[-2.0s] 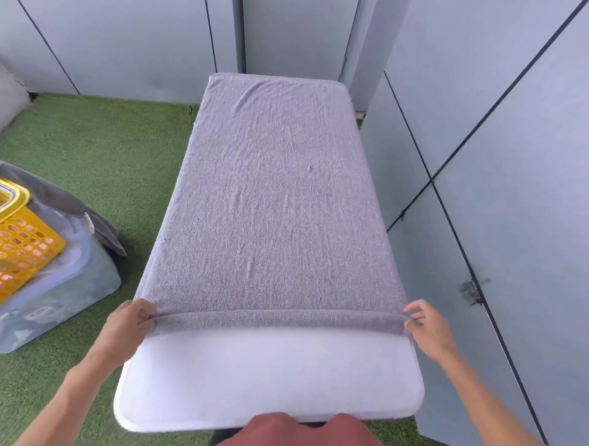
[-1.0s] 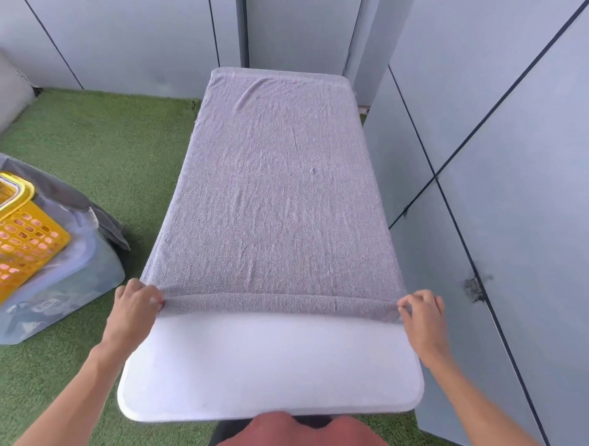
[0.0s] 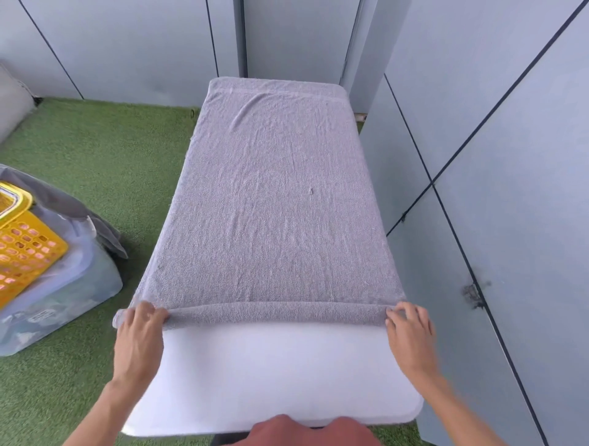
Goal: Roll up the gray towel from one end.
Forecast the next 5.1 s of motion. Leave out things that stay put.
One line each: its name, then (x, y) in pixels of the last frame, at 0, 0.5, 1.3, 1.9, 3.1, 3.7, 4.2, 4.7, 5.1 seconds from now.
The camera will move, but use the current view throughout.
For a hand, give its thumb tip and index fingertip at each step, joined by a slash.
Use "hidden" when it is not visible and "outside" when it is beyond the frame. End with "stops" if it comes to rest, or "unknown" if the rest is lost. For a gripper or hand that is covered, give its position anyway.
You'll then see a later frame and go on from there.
left hand: (147, 336)/(158, 323) (152, 319)/(172, 312) (163, 334)/(169, 313) (154, 345)/(163, 321) (158, 321)/(167, 306) (158, 322)/(167, 307) (153, 327)/(166, 312) (156, 325)/(167, 309) (150, 321)/(168, 306)
right hand: (391, 330)/(391, 320) (395, 337)/(396, 332) (392, 327)/(391, 317) (378, 338)/(387, 322) (423, 322)/(420, 323) (430, 321)/(426, 320) (417, 337)/(420, 334) (437, 332)/(436, 322) (377, 330)/(375, 313)

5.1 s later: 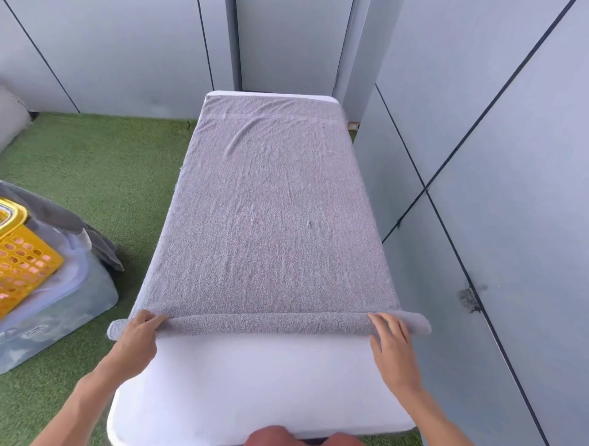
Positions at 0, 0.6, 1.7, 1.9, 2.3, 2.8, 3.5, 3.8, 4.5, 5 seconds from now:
gray towel: (271, 222) (269, 223) (270, 224) (271, 223) (269, 223) (268, 231) (267, 228) (269, 226) (270, 225) (269, 237)
left hand: (146, 333)/(164, 318) (148, 332)/(161, 323) (162, 320)/(174, 311) (164, 328)/(173, 315) (153, 320)/(172, 313) (166, 335)/(169, 317) (159, 315)/(165, 306) (161, 323)/(172, 305) (171, 332)/(174, 300) (162, 311)/(172, 302)
right hand: (375, 337)/(372, 319) (385, 334)/(379, 320) (384, 322)/(379, 309) (385, 324)/(380, 320) (380, 331)/(374, 319) (376, 338)/(378, 329) (383, 320)/(379, 315) (376, 337)/(375, 318) (369, 338)/(372, 313) (379, 313)/(378, 303)

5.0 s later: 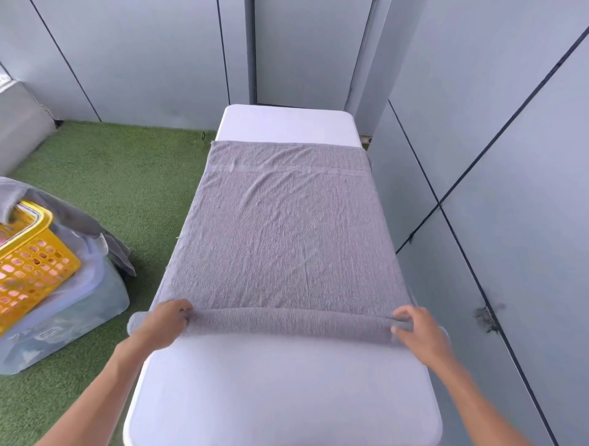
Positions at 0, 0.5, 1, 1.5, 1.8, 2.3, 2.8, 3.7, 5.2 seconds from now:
gray towel: (287, 248) (287, 244) (287, 249) (287, 251) (287, 254) (288, 250) (288, 254) (288, 260) (291, 273)
left hand: (180, 318)/(190, 310) (179, 336)/(190, 318) (170, 344)/(188, 314) (179, 332)/(198, 318) (180, 322)/(196, 307) (182, 330)/(198, 310) (185, 315)/(194, 304) (200, 319)/(202, 312) (206, 308)/(217, 296)
right hand: (396, 329)/(395, 318) (390, 335)/(387, 316) (398, 328)/(395, 322) (388, 339)/(390, 326) (394, 327)/(393, 308) (387, 336)/(387, 315) (391, 326)/(388, 318) (387, 334)/(384, 321) (382, 326)/(384, 310)

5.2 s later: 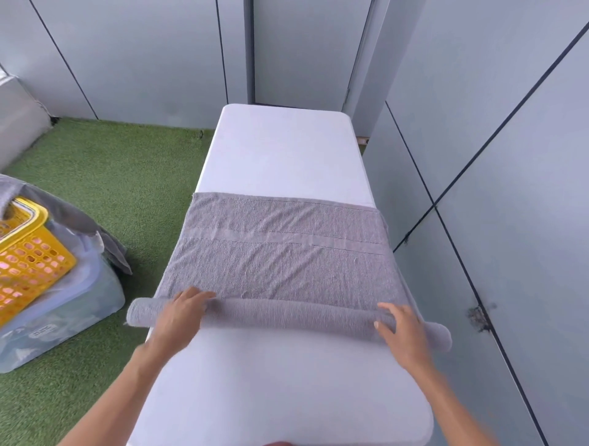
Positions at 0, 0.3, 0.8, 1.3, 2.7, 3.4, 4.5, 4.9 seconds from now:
gray towel: (286, 271) (286, 273) (285, 275) (284, 293) (285, 310) (286, 302) (290, 306) (285, 277)
left hand: (202, 306)/(213, 293) (211, 338)/(217, 304) (210, 306)/(211, 295) (202, 333)/(218, 315) (209, 333)/(211, 321) (195, 327)/(207, 307) (201, 325)/(200, 292) (245, 303)/(230, 304)
right hand: (375, 324)/(378, 308) (364, 348)/(371, 319) (369, 317)/(372, 297) (368, 337)/(365, 323) (364, 338)/(358, 321) (375, 319)/(368, 304) (372, 323)/(376, 293) (329, 301)/(337, 308)

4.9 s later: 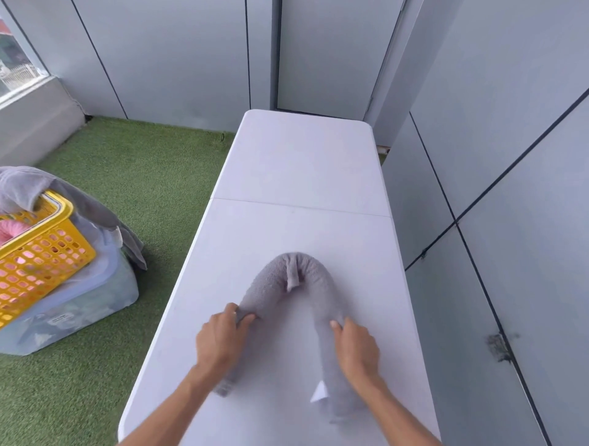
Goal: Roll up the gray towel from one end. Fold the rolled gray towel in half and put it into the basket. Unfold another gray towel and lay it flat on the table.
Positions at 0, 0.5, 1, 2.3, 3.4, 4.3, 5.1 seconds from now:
gray towel: (294, 290) (294, 321) (251, 343) outside outside outside hidden
left hand: (251, 313)/(237, 312) (277, 324)/(266, 328) (231, 356)/(237, 371) outside outside outside outside
right hand: (338, 318)/(346, 326) (293, 340)/(320, 314) (242, 377)/(271, 319) outside outside outside outside

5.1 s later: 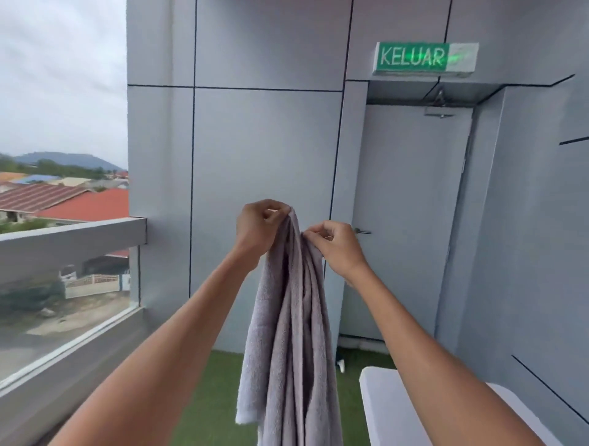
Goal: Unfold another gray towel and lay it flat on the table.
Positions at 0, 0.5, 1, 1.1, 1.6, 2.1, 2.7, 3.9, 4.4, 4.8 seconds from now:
gray towel: (293, 340) (326, 309) (314, 273) (318, 272) (338, 268) (333, 263) (327, 260) (326, 264) stops
left hand: (288, 208)/(292, 211) (333, 237)/(333, 238) (329, 234)/(327, 232) (321, 234)/(324, 234) (324, 235)/(326, 238) (335, 242)/(334, 244) (339, 240)/(335, 244) (337, 243)/(333, 247) (333, 247)/(330, 251) (327, 254)/(324, 257)
right hand: (305, 233)/(304, 235) (337, 242)/(337, 245) (333, 224)/(333, 230) (336, 225)/(336, 230) (370, 239)/(370, 243) (344, 238)/(346, 241) (340, 238)/(339, 236) (339, 246)/(338, 246) (344, 248)/(342, 245) (350, 248)/(351, 247)

